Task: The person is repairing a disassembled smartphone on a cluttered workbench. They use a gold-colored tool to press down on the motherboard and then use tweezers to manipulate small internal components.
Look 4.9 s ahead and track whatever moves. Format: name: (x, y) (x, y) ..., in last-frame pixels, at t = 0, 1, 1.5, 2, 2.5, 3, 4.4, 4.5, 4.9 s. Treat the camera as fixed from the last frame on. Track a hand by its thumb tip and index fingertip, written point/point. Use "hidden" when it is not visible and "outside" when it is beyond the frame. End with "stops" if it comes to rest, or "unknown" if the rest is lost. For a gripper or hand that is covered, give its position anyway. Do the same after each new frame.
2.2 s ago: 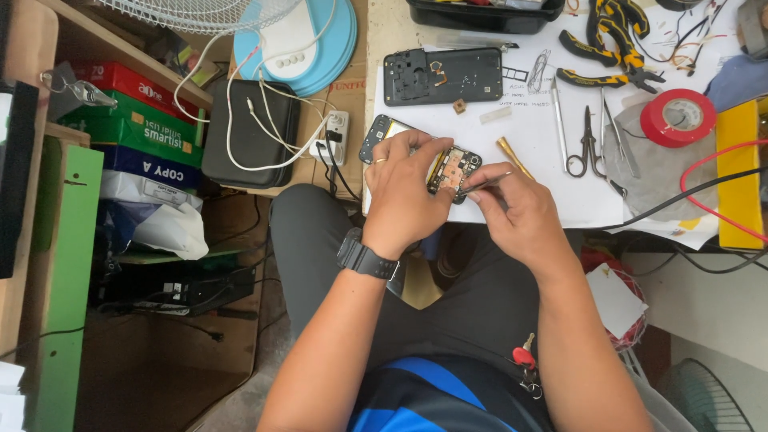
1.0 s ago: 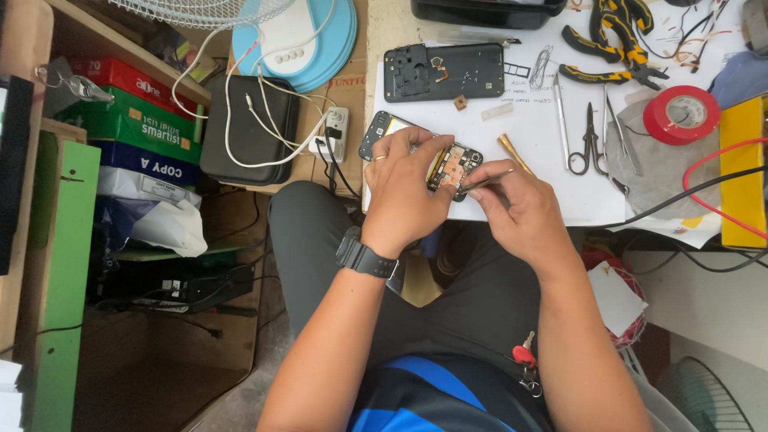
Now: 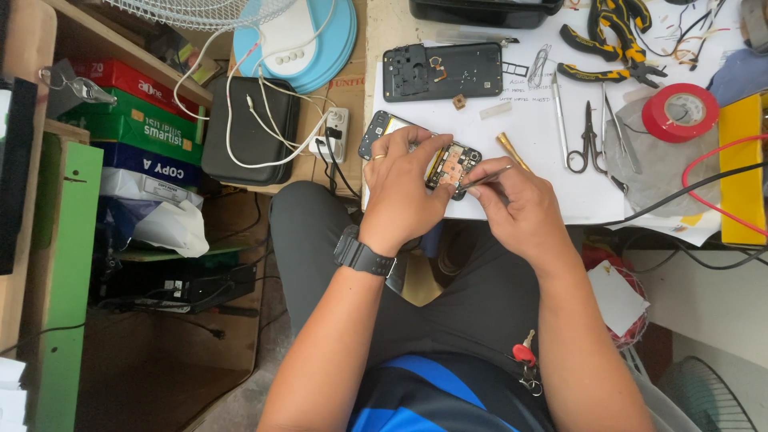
opened smartphone with exposed motherboard: (420, 155) (420, 154) (419, 155) (420, 155) (420, 155) (420, 154) (419, 159) (420, 174) (460, 198)
metal tweezers: (485, 178) (484, 178) (486, 177) (483, 177) (486, 176) (499, 168) (550, 152) (562, 150) (492, 154)
left hand: (446, 191)/(446, 143) (447, 192)/(446, 143) (447, 192)/(446, 144) (448, 191)/(446, 143) (447, 192)/(447, 144) (446, 190)/(446, 146) (406, 163)/(417, 124) (425, 176)/(416, 137) (457, 214)/(427, 190)
right hand: (475, 187)/(474, 180) (475, 188)/(473, 181) (475, 187)/(475, 180) (474, 187)/(471, 181) (476, 187)/(474, 181) (480, 182)/(482, 172) (526, 160)/(531, 148) (534, 155)/(543, 143) (476, 166)/(475, 154)

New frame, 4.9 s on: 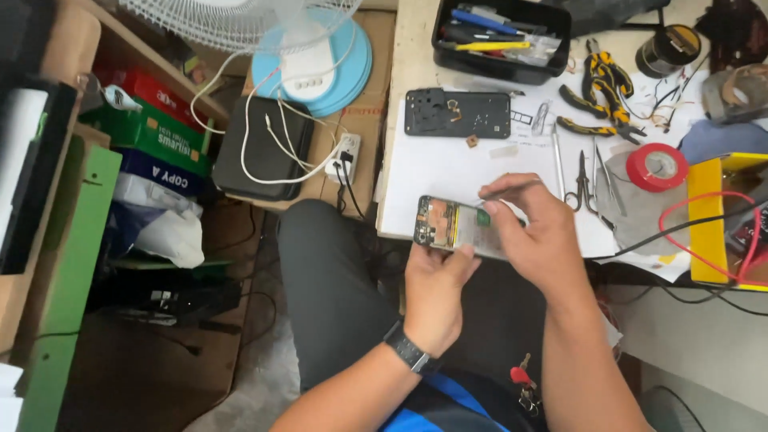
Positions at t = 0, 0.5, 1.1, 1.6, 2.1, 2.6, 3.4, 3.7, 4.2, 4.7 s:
metal tweezers: (509, 192) (489, 192) (465, 169) (465, 173) stops
left hand: (473, 243)/(442, 220) (462, 249)/(455, 243) (405, 207)/(412, 204) (414, 185)/(419, 177) (414, 185)/(419, 177) (415, 184)/(420, 176) (414, 185)/(417, 176) (420, 186)/(425, 181) stops
right hand: (493, 201)/(494, 192) (477, 203)/(477, 195) (456, 181)/(453, 171) (457, 184)/(455, 176) stops

